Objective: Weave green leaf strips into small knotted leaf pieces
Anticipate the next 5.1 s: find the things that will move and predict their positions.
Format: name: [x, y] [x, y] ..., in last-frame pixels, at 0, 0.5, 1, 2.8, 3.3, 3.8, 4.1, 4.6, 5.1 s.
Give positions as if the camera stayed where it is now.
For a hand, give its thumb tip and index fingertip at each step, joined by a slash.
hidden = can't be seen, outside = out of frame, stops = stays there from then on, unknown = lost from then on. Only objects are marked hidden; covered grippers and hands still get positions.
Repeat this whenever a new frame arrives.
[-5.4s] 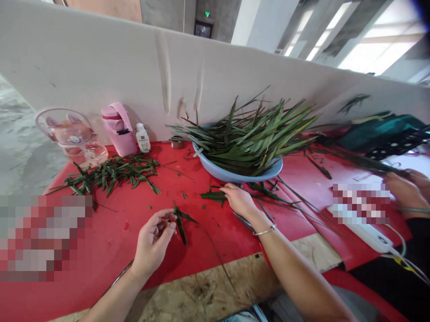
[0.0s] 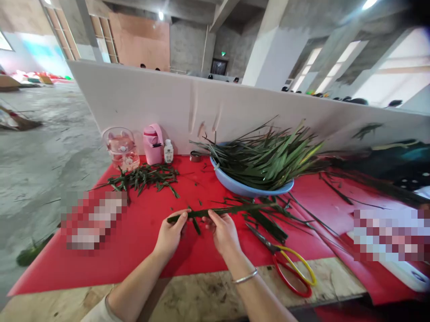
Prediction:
scissors with red and yellow handles: [279, 253] [279, 253] [279, 253] [250, 268] [248, 267] [245, 266] [244, 265] [247, 275] [255, 271]
wide green leaf strip: [205, 213] [211, 214] [190, 223] [188, 229] [191, 217] [215, 237] [211, 238] [216, 257] [231, 248]
left hand: [186, 212]/[188, 208] [181, 208]/[183, 206] [193, 219]/[193, 221] [199, 223]/[199, 226] [197, 221]/[198, 222] [212, 244]/[205, 221] [213, 243]/[209, 240] [218, 265]/[216, 260] [196, 225]/[198, 221]
right hand: [211, 208]/[212, 209] [236, 211]/[236, 217] [223, 224]/[222, 223] [243, 258]/[242, 271] unknown

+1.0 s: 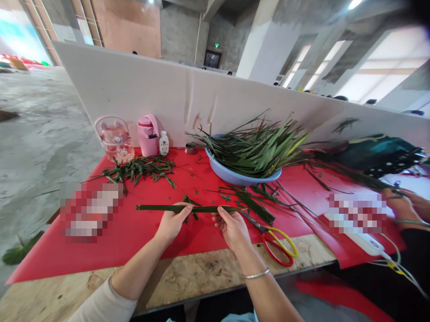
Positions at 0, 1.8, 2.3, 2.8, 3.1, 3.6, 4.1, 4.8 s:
scissors with red and yellow handles: [267, 234] [243, 243] [241, 243] [239, 242] [239, 241] [241, 249] [248, 245] [250, 230]
wide green leaf strip: [188, 209] [186, 214] [189, 204] [212, 221] [208, 222] [213, 238] [226, 230] [221, 222]
left hand: [191, 205]/[191, 207] [197, 208]/[196, 212] [195, 206]/[196, 209] [210, 227]/[202, 208] [210, 225]/[206, 224] [215, 244]/[213, 240] [194, 211]/[195, 208] [217, 223]/[211, 218]
right hand: [219, 208]/[218, 209] [237, 237]/[236, 249] unknown

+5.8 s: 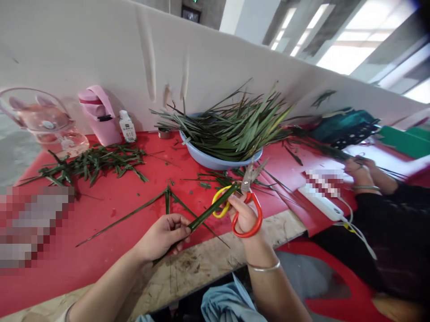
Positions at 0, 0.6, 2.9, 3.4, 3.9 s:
wide green leaf strip: [200, 219] [194, 222] [185, 218] [189, 225] [181, 218]
left hand: [192, 227]/[187, 227] [189, 227]/[184, 229] [183, 220]/[179, 226] [188, 226]/[182, 232] [182, 219]/[182, 213]
right hand: [231, 193]/[235, 185] [222, 192]/[227, 181] unknown

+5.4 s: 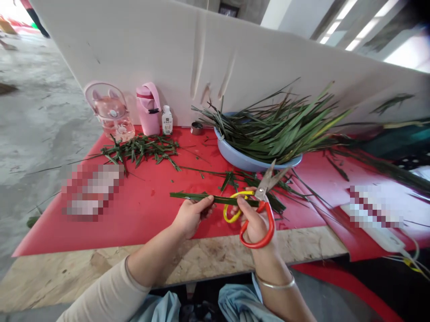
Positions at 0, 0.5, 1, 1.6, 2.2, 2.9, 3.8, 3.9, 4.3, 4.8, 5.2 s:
scissors with red and yellow handles: [257, 200] [248, 204] [233, 194] [195, 213] [207, 216] stops
wide green leaf strip: [212, 199] [214, 203] [188, 182] [193, 201] [197, 172] [204, 178] [214, 181] [216, 178] [211, 185] [211, 186] [205, 185]
left hand: [211, 193]/[211, 200] [201, 202]/[212, 191] [185, 186]/[186, 179] [191, 194]/[196, 184] [193, 184]/[197, 186] [200, 197]/[204, 186] [201, 196]/[203, 195] [200, 194]/[199, 195] [194, 188]/[192, 184] [193, 190]/[190, 196] [183, 186]/[187, 195]
right hand: [241, 200]/[249, 192] [230, 203]/[241, 196] [228, 186]/[223, 187] [204, 215]/[202, 200] [192, 188]/[191, 193] [197, 190]/[198, 187] [206, 186]/[204, 184] [206, 185]/[203, 181] [206, 191]/[205, 188] [205, 195]/[199, 180] [224, 209]/[219, 205]

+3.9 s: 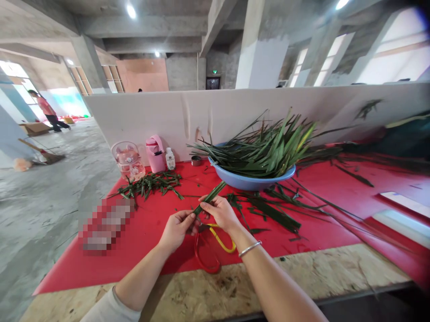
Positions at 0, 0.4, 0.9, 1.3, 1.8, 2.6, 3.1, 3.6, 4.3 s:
scissors with red and yellow handles: [210, 237] [210, 237] [210, 237] [210, 237] [207, 239] [205, 238] [204, 233] [205, 231] [227, 234]
wide green leaf strip: [210, 198] [206, 204] [207, 206] [199, 204] [181, 191] [196, 197] [199, 197] [198, 197] [198, 211]
left hand: [197, 214]/[198, 217] [190, 208]/[190, 206] [190, 211]/[190, 218] [181, 207]/[187, 217] [171, 203]/[174, 207] [182, 209]/[184, 215] [187, 212]/[189, 219] [188, 213]/[189, 221] [191, 216]/[190, 226]
right hand: [201, 204]/[200, 202] [200, 209]/[200, 207] [203, 216]/[196, 201] [226, 230]/[221, 227] [203, 245]/[203, 229] [193, 239]/[200, 230] [199, 227]/[199, 226] [197, 228]/[197, 227] [215, 236]/[220, 234]

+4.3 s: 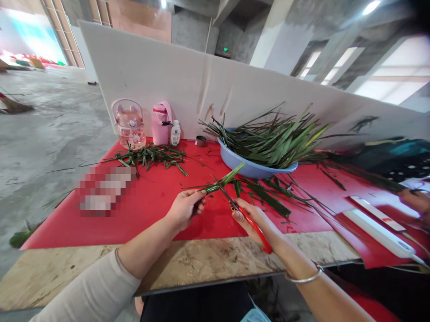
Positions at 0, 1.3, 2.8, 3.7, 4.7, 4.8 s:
scissors with red and yellow handles: [241, 211] [285, 222] [287, 217] stops
wide green leaf strip: [214, 187] [198, 179] [220, 196] [302, 246] [229, 163] [226, 164]
knotted leaf piece with long thin tails: [237, 187] [237, 187] [237, 187] [218, 150] [214, 182] [210, 178]
left hand: [206, 191]/[203, 200] [198, 184]/[195, 189] [220, 208]/[212, 187] [218, 159]/[217, 147] [223, 179]/[217, 171] [220, 179]/[214, 170]
right hand: [231, 212]/[230, 211] [288, 226]/[282, 216] [221, 198]/[220, 198] [301, 249]/[291, 241] [232, 166]/[231, 162] [231, 170]/[229, 169]

